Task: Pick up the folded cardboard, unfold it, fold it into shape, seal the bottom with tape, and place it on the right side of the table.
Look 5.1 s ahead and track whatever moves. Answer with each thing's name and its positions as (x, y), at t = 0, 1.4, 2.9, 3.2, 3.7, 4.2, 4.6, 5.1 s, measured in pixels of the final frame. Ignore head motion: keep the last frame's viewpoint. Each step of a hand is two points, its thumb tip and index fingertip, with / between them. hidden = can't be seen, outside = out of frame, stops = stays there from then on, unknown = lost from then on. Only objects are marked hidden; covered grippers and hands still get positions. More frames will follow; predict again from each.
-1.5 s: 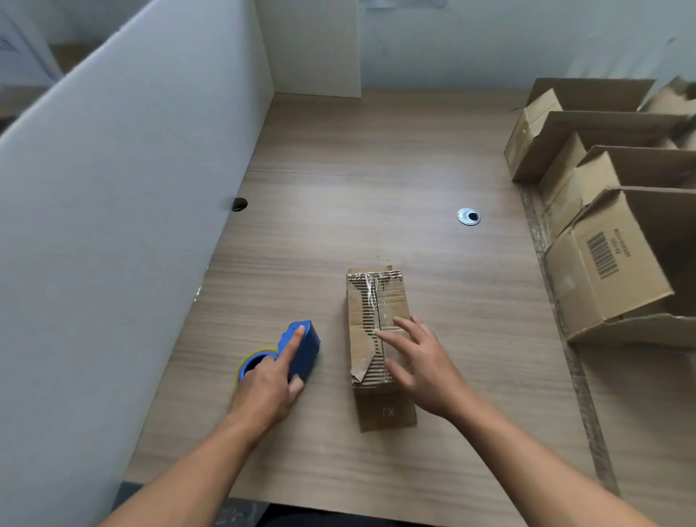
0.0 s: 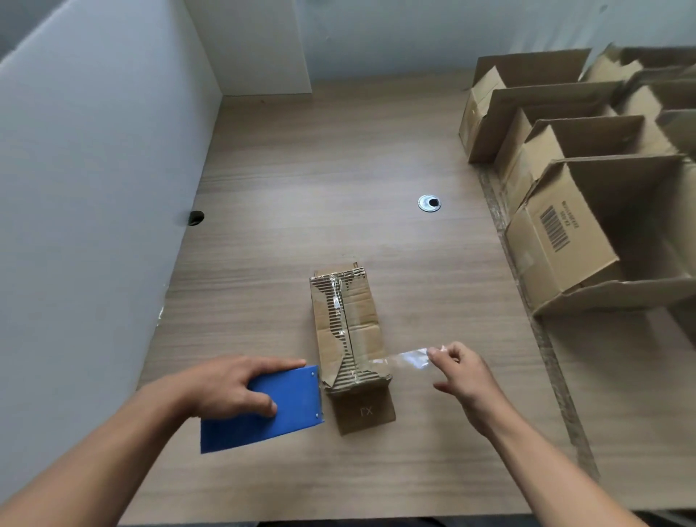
blue tape dispenser: (264, 409) (275, 410) (276, 410) (277, 409) (276, 411) (232, 429) (285, 412) (299, 408)
left hand: (278, 407)/(309, 368) (300, 395)/(315, 367) (300, 395)/(317, 369) (302, 395)/(318, 368) (302, 400)/(317, 369) (251, 413)/(273, 378) (300, 391)/(308, 368) (309, 379)/(311, 367)
right hand: (428, 351)/(436, 363) (391, 373)/(399, 380) (379, 392)/(397, 389) (382, 383)/(395, 379) (351, 397)/(334, 362) (343, 393)/(329, 361) (342, 392)/(326, 361) (337, 396)/(326, 355)

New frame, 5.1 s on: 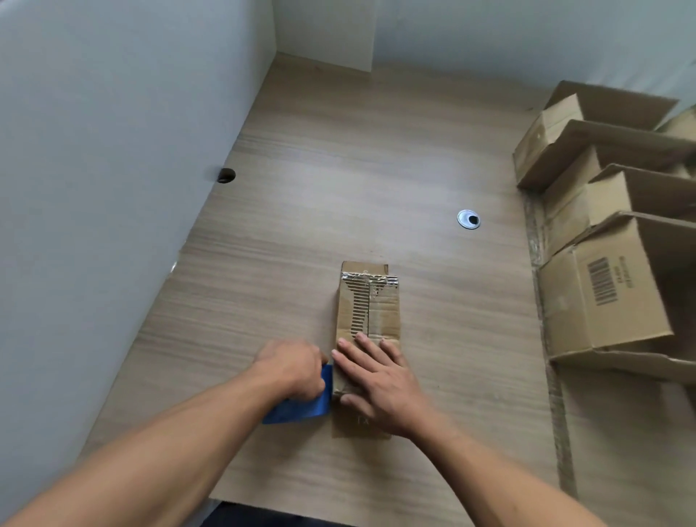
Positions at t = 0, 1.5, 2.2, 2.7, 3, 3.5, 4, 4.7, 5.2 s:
small brown cardboard box: (368, 337) (372, 340) (367, 342) (370, 339) (369, 329) (380, 323) (387, 331) (392, 336) (393, 319)
blue tape dispenser: (300, 400) (245, 360) stops
left hand: (317, 375)/(319, 360) (318, 382)/(310, 349) (344, 374)/(344, 367) (341, 368)/(344, 377) (341, 348)/(352, 335) (326, 331)/(349, 341) (329, 336)/(353, 352) (342, 321)/(359, 340) (373, 325)/(379, 319)
right hand: (342, 397)/(337, 352) (381, 379)/(390, 361) (380, 379)/(382, 397) (371, 395)/(380, 367) (399, 388)/(404, 357) (412, 345)/(419, 337) (419, 345)/(419, 349) (423, 357)/(428, 335) (393, 324)/(430, 304)

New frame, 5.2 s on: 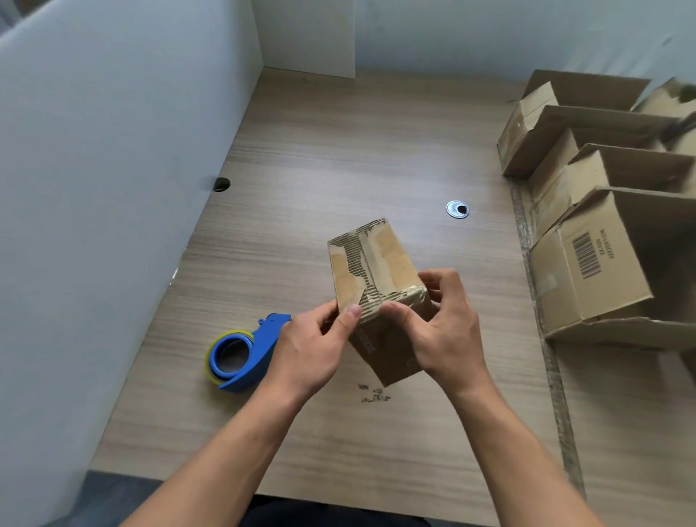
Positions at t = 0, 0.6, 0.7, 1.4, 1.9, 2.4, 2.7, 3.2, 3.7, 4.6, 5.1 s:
small brown cardboard box: (378, 296) (374, 298) (378, 298) (383, 284) (382, 353) (366, 357) (388, 359) (377, 364) stops
left hand: (360, 303)/(367, 299) (362, 328)/(365, 288) (359, 333)/(363, 293) (366, 312)/(365, 283) (337, 370)/(351, 350) (354, 364)/(297, 330) (361, 357)/(323, 328) (334, 350)/(311, 319) (338, 353)/(321, 345) (351, 343)/(319, 341) (361, 355)/(313, 335)
right hand: (380, 302)/(413, 281) (401, 314)/(402, 302) (410, 306)/(412, 294) (437, 294)/(421, 283) (392, 327)/(430, 274) (374, 343)/(425, 316) (426, 340)/(446, 318) (418, 370)/(433, 348) (424, 363)/(430, 365) (423, 339)/(434, 334) (384, 352)/(442, 337)

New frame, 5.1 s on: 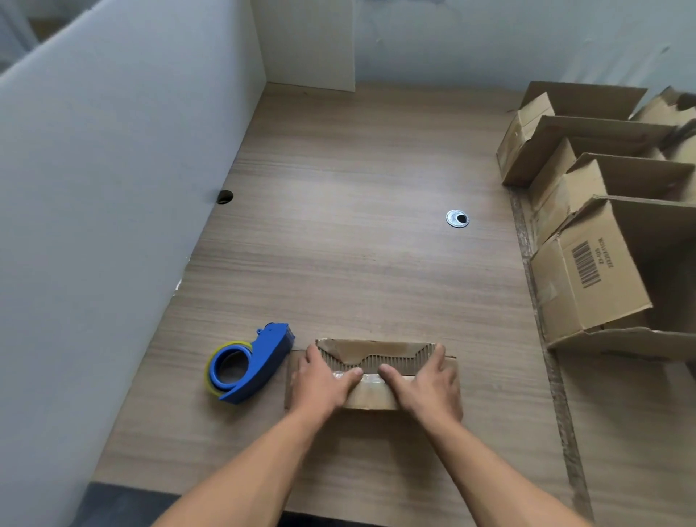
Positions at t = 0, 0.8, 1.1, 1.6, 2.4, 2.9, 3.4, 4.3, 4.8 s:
small brown cardboard box: (373, 373) (375, 379) (375, 380) (374, 375) (369, 353) (361, 372) (360, 387) (362, 389) (367, 390)
left hand: (360, 365)/(313, 346) (317, 363)/(317, 348) (319, 361)/(317, 347) (318, 373)/(314, 352) (314, 339)/(302, 319) (314, 395)/(300, 364) (314, 422)/(319, 383) (305, 418)/(311, 378) (305, 426)/(305, 405)
right hand: (383, 363)/(442, 347) (433, 366)/(434, 349) (426, 377)/(428, 362) (429, 385)/(436, 370) (441, 353)/(435, 327) (423, 375)/(428, 357) (401, 376)/(398, 343) (432, 347)/(435, 327) (458, 403)/(439, 390)

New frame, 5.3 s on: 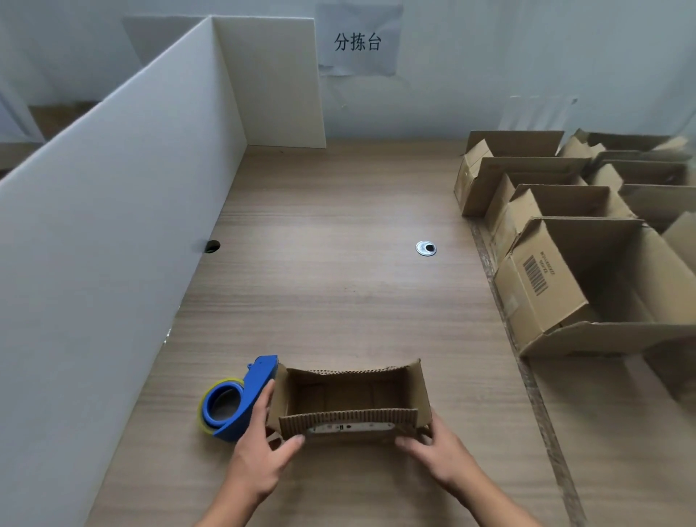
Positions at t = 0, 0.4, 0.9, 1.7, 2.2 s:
small brown cardboard box: (349, 403) (366, 400) (429, 503) (687, 418) (654, 405)
left hand: (302, 442)/(278, 381) (317, 415)/(298, 362) (359, 461)/(343, 399) (581, 435)/(567, 401) (592, 448)/(572, 414)
right hand: (394, 449)/(400, 407) (409, 428)/(437, 367) outside/(532, 479) outside outside

